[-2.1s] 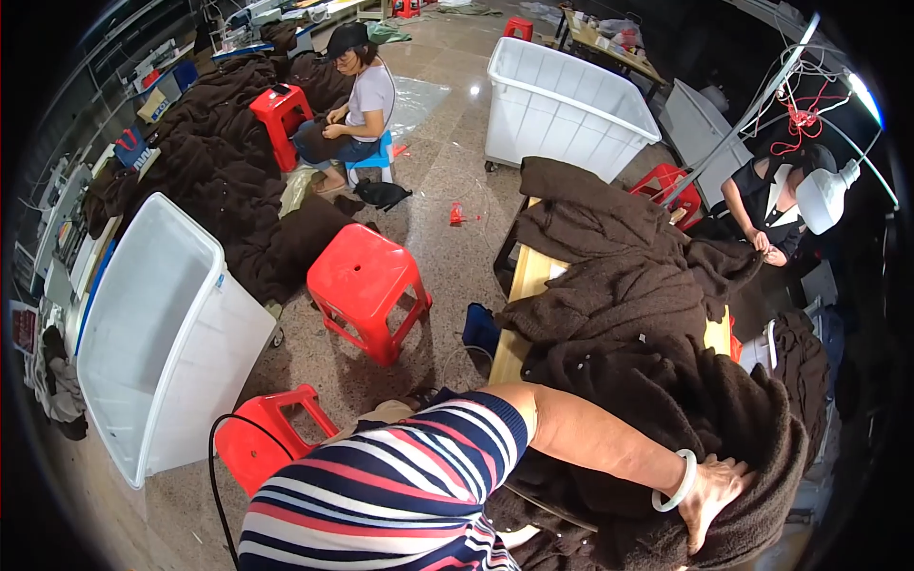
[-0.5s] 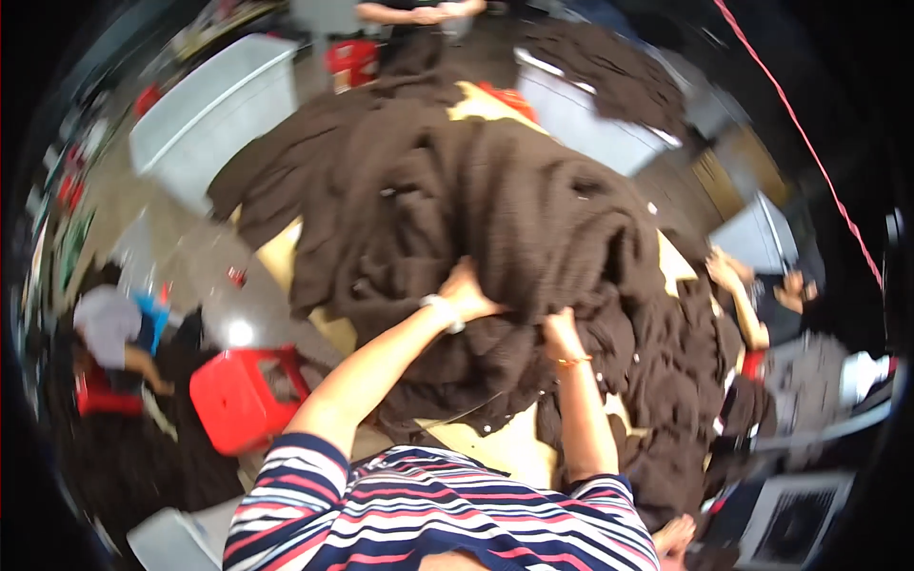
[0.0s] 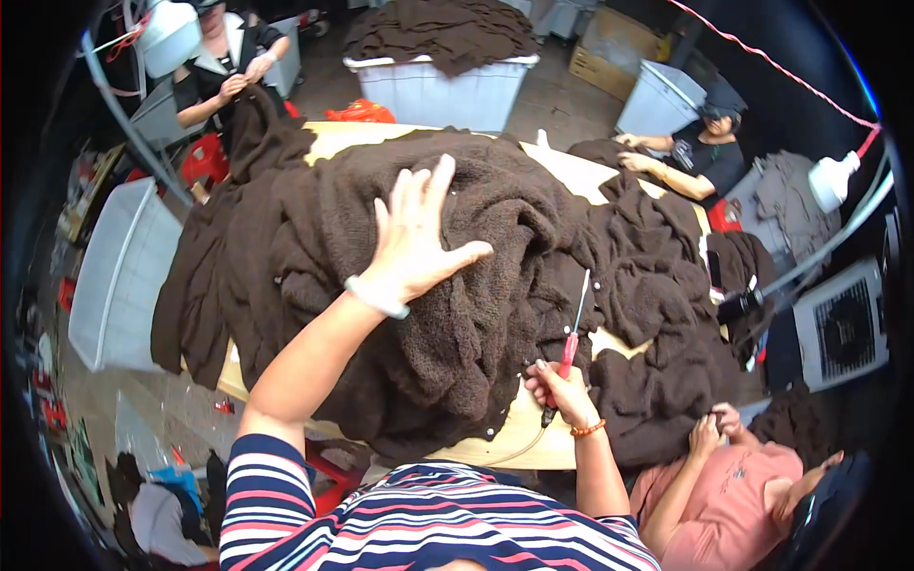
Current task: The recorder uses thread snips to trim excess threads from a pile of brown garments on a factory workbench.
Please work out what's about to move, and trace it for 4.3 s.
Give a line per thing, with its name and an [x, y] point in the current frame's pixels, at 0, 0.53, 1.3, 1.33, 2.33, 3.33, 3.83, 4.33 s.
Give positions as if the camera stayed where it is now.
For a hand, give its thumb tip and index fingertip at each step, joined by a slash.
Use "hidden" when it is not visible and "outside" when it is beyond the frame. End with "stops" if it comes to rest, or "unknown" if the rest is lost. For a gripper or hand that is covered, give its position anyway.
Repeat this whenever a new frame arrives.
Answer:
red air blow gun with metal nozzle: [570, 350] [559, 398] [590, 382] [588, 379] [601, 362] [575, 377] [565, 413] [550, 435]
brown buttoned cardigan: [464, 278] [414, 290] [412, 310] [409, 309] [421, 246] [425, 281] [425, 281] [439, 263]
left hand: [469, 248]/[435, 168] [387, 203]/[378, 160] [352, 316]/[337, 249] [356, 321]/[333, 249] [435, 413]/[439, 398] [388, 438]/[380, 429] [443, 388]/[454, 372] [417, 352]/[422, 344]
right hand: [538, 360]/[527, 370] [537, 405]/[540, 419] [578, 388]/[592, 381] [578, 385]/[591, 376] [583, 368]/[587, 367] [566, 383]/[567, 377] [568, 420]/[564, 405] [553, 447]/[555, 435]

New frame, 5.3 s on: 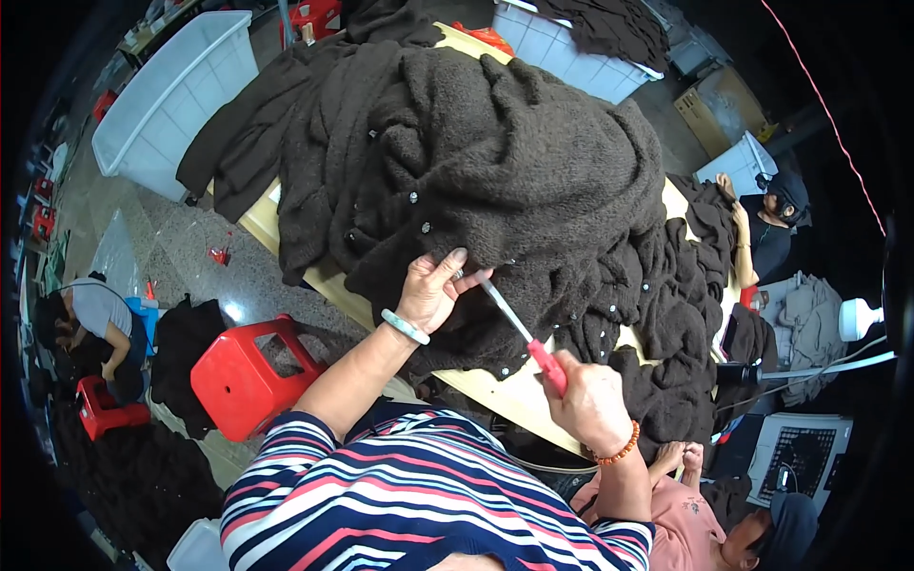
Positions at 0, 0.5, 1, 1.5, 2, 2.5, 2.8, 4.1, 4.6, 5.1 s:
red air blow gun with metal nozzle: [543, 360] [534, 350] [516, 330] [523, 341] [610, 313] [720, 379] [702, 416] [547, 381] [647, 323] [632, 333]
brown buttoned cardigan: [521, 186] [518, 176] [519, 170] [539, 175] [542, 228] [678, 285] [655, 347] [690, 401] stops
brown buttoned cardigan: hidden hidden hidden hidden hidden [537, 149] [537, 149] [629, 213] [544, 262] [541, 275]
left hand: [458, 254]/[460, 251] [412, 209]/[420, 210] [422, 239]/[430, 232] [440, 219]/[447, 210] [566, 433]/[583, 428] [722, 185]/[723, 198] [704, 264]/[692, 239] [708, 96]/[747, 135] [514, 284]/[528, 249] [555, 219]/[553, 204]
right hand: [544, 376]/[555, 371] [538, 367]/[546, 357] [521, 350]/[529, 339] [525, 361]/[538, 355] [589, 335]/[606, 309] [674, 383]/[703, 358] [671, 406]/[687, 393] [535, 400]/[547, 374] [619, 318]/[623, 320] [607, 340]/[620, 335]

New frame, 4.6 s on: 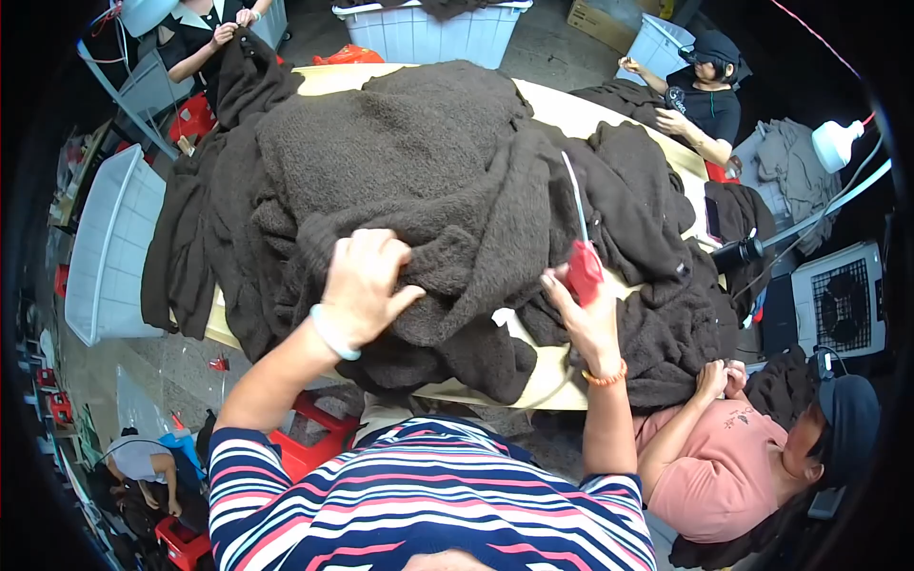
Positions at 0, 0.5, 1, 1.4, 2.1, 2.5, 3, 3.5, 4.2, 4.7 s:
red air blow gun with metal nozzle: [583, 268] [587, 277] [537, 376] [479, 358] [492, 351] [527, 347] [502, 336] [502, 350] [522, 335] [537, 342]
brown buttoned cardigan: [464, 250] [475, 261] [476, 253] [467, 259] [469, 261] [479, 257] [477, 252] [476, 251] [488, 244] [498, 249]
left hand: [417, 297]/[408, 261] [427, 216]/[419, 202] [419, 259]/[417, 252] [398, 260]/[401, 251] [395, 258]/[399, 221] [432, 243]/[431, 240] [421, 256]/[412, 258] [434, 257]/[428, 243] [455, 244]/[461, 240] [488, 257]/[479, 241]
right hand: [546, 278]/[555, 276] [563, 297]/[576, 284] [525, 392]/[537, 378] [485, 365]/[503, 358] [490, 368]/[502, 359] [523, 357]/[530, 346] [495, 362]/[506, 354] [508, 368]/[514, 359] [526, 354]/[532, 350] [539, 355]/[546, 351]

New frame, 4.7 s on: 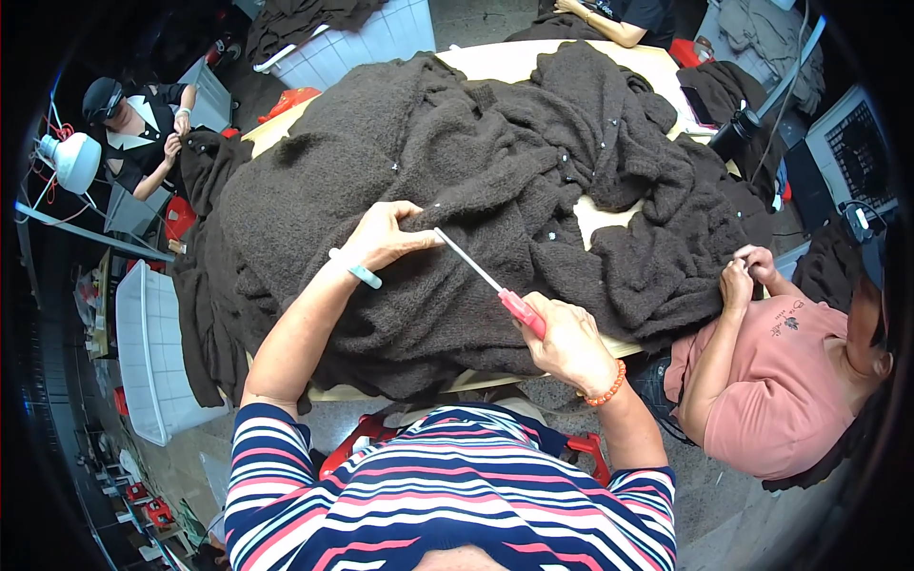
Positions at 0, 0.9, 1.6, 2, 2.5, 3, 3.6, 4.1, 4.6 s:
red air blow gun with metal nozzle: [517, 310] [521, 297] [528, 312] [463, 391] [448, 392] [516, 366] [489, 364] [561, 393] [655, 398]
brown buttoned cardigan: [457, 228] [459, 228] [462, 243] [445, 256] [415, 268] [441, 262] [449, 270] [457, 302] [717, 245]
left hand: [439, 242]/[429, 229] [441, 231]/[439, 224] [421, 268]/[415, 257] [391, 272]/[395, 270] [375, 277]/[379, 267] [461, 229]/[460, 224] [360, 306]/[338, 251] [446, 321]/[444, 309] [860, 172]/[855, 161]
right hand: [523, 324]/[530, 316] [525, 313]/[532, 307] [529, 329]/[538, 323] [481, 398]/[487, 390] [456, 407]/[466, 399] [508, 384]/[522, 379] [494, 383]/[504, 374] [555, 404]/[562, 397] [645, 393]/[650, 389]

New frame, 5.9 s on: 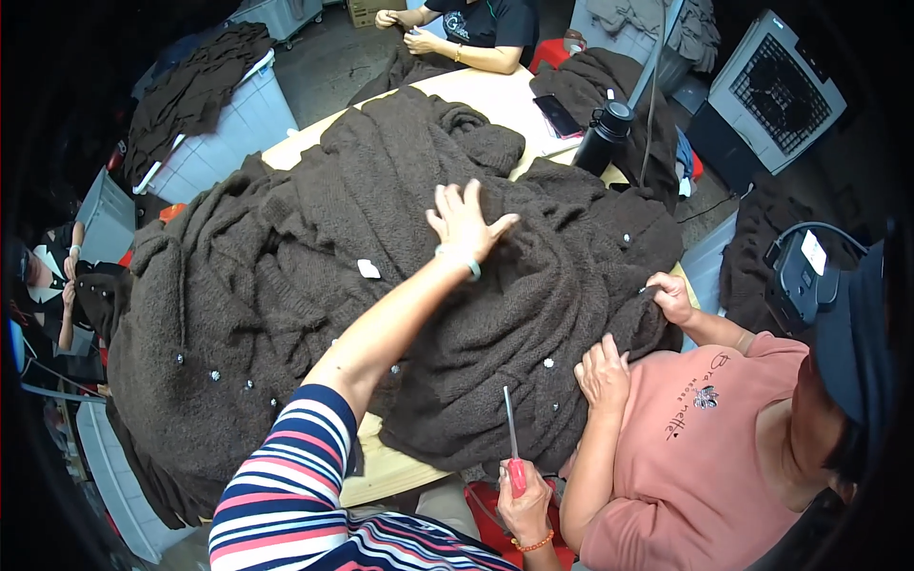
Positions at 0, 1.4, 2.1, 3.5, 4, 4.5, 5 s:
red air blow gun with metal nozzle: [516, 473] [470, 409] [284, 448] [219, 515] [213, 511] [208, 492] [187, 483]
bundle of brown knit garments: [236, 321] [204, 306] [236, 353] [205, 392] stops
brown buttoned cardigan: hidden [170, 310] [126, 408] [157, 389] [162, 385] [161, 379] [158, 364]
left hand: [519, 237]/[483, 195] [60, 320]/[48, 303] [120, 445]/[123, 429] [181, 469]/[172, 464] [167, 440]/[157, 426] [160, 425]/[157, 425] [146, 400]/[144, 395]
right hand: [507, 474]/[508, 464] [462, 416]/[459, 412] [278, 452]/[272, 440] [226, 525]/[217, 508] [222, 522]/[213, 508] [216, 503]/[211, 492] [192, 492]/[188, 480]

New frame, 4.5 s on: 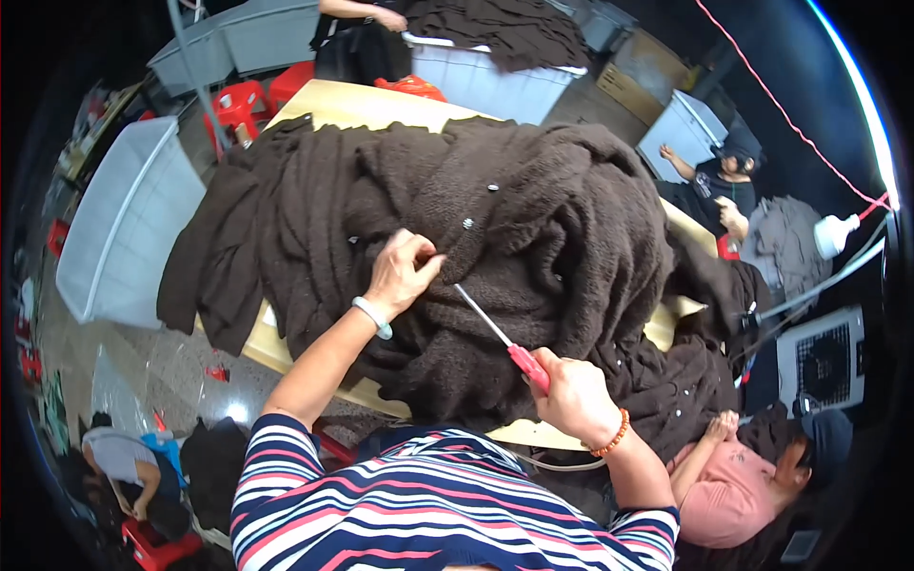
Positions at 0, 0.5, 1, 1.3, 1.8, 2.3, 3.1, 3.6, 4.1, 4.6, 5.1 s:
red air blow gun with metal nozzle: [524, 363] [527, 343] [574, 225] [574, 250] [562, 278] [605, 277] [584, 275] [623, 270] [563, 406] [546, 388] [579, 388]
brown buttoned cardigan: [521, 236] [539, 227] [525, 231] [541, 227] [570, 233] [674, 336] stops
brown buttoned cardigan: hidden hidden hidden hidden hidden [549, 256] [524, 267] [523, 278] [521, 300] [519, 297] [527, 289]
left hand: [442, 255]/[431, 251] [460, 224]/[456, 217] [422, 286]/[422, 271] [471, 221]/[462, 200] [438, 201]/[436, 198] [549, 331]/[579, 302] [405, 328]/[414, 287] [483, 305]/[492, 298] [475, 305]/[487, 290] [469, 320]/[481, 306] [499, 302]/[506, 251]
right hand: [537, 378]/[538, 365] [536, 355]/[541, 343] [559, 245]/[564, 228] [565, 270]/[569, 243] [567, 297]/[561, 273] [601, 299]/[605, 270] [582, 291]/[586, 259] [613, 283]/[619, 259] [558, 422]/[562, 399] [549, 401]/[557, 382] [571, 402]/[577, 378]

